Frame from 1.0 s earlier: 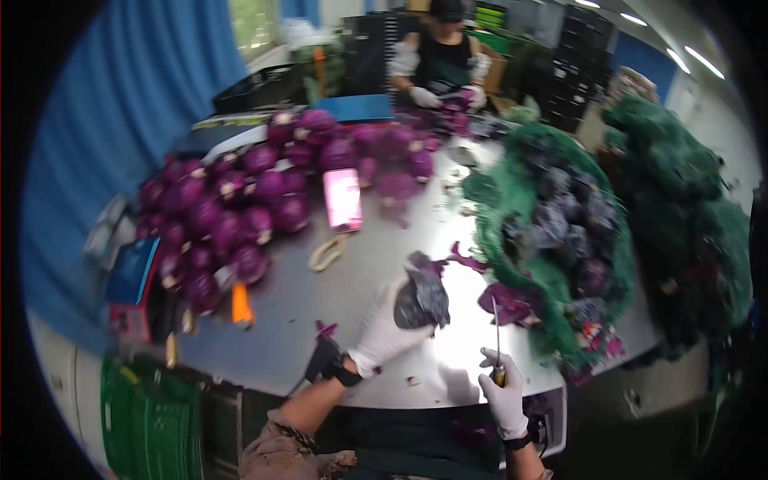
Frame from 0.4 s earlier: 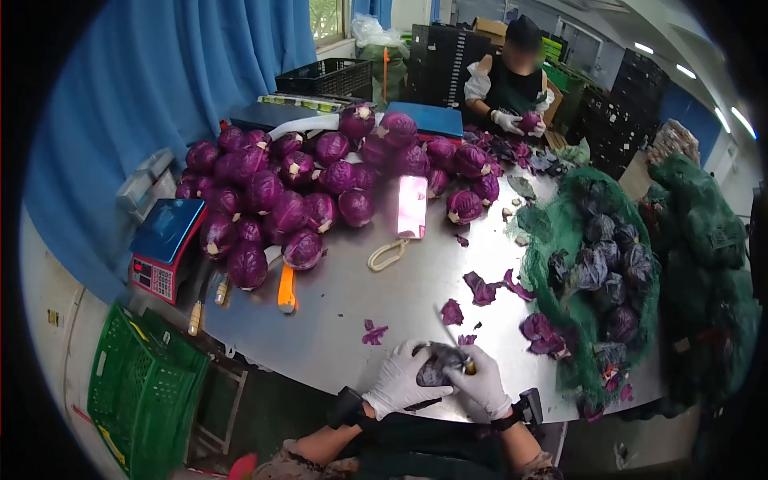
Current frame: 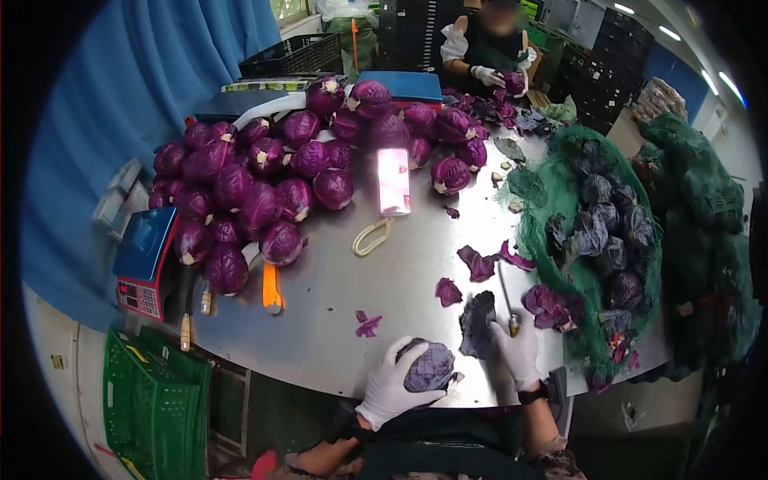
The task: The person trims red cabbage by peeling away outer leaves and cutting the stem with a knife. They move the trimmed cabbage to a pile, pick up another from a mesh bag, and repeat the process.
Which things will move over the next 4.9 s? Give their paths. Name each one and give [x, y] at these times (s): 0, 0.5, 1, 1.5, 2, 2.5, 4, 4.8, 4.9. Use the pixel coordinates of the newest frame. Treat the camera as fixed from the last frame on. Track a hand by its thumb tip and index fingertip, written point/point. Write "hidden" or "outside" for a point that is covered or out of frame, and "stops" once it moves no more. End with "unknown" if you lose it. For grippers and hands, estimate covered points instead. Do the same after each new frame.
red cabbage head: [426, 366] [423, 361] [421, 361] [421, 359] [450, 349] [438, 344] [436, 358] stops
trimming knife: [509, 306] [459, 365] [456, 370] [450, 367] [479, 340] [578, 327] [445, 368] [512, 329] [479, 341]
large blue-grey cabbage leaf: [478, 324] [494, 321] [494, 321] [494, 321] [494, 321] [529, 303] stops
dark curled outer cabbage leaves: hidden hidden hidden hidden hidden [548, 332] [551, 354] stops
left hand: [441, 392]/[423, 348] [433, 378]/[407, 336] [431, 384]/[405, 339] [433, 385]/[405, 340] [458, 376]/[435, 322] [452, 369]/[428, 319] [447, 382]/[424, 330] [442, 390]/[426, 338] [445, 386]/[431, 336]
right hand: [495, 326]/[512, 315] [469, 384]/[466, 379] [463, 385]/[463, 378] [450, 375]/[459, 376] [474, 355]/[479, 327] [563, 339]/[553, 340] [459, 382]/[472, 342] [495, 343]/[508, 311] [467, 370]/[485, 327]

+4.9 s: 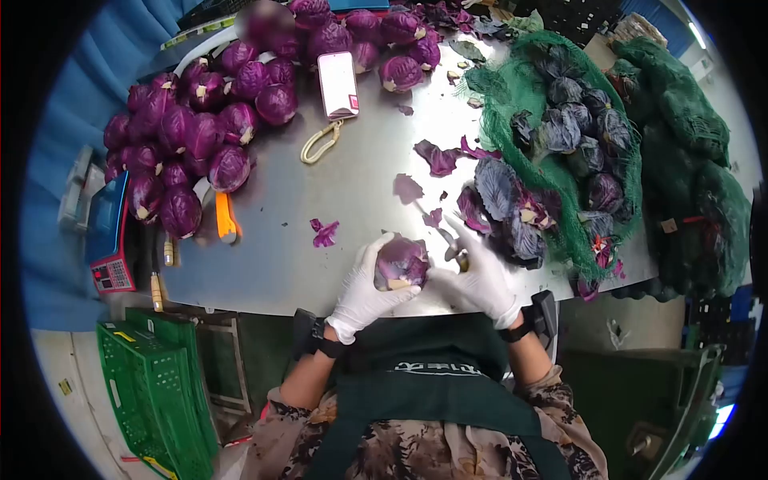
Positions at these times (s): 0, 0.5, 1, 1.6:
trimming knife: [444, 235] [405, 258] [403, 233] [422, 243]
right hand: [435, 269]/[449, 219] [426, 270]/[431, 251] [410, 272]/[420, 232] [423, 283]/[434, 252]

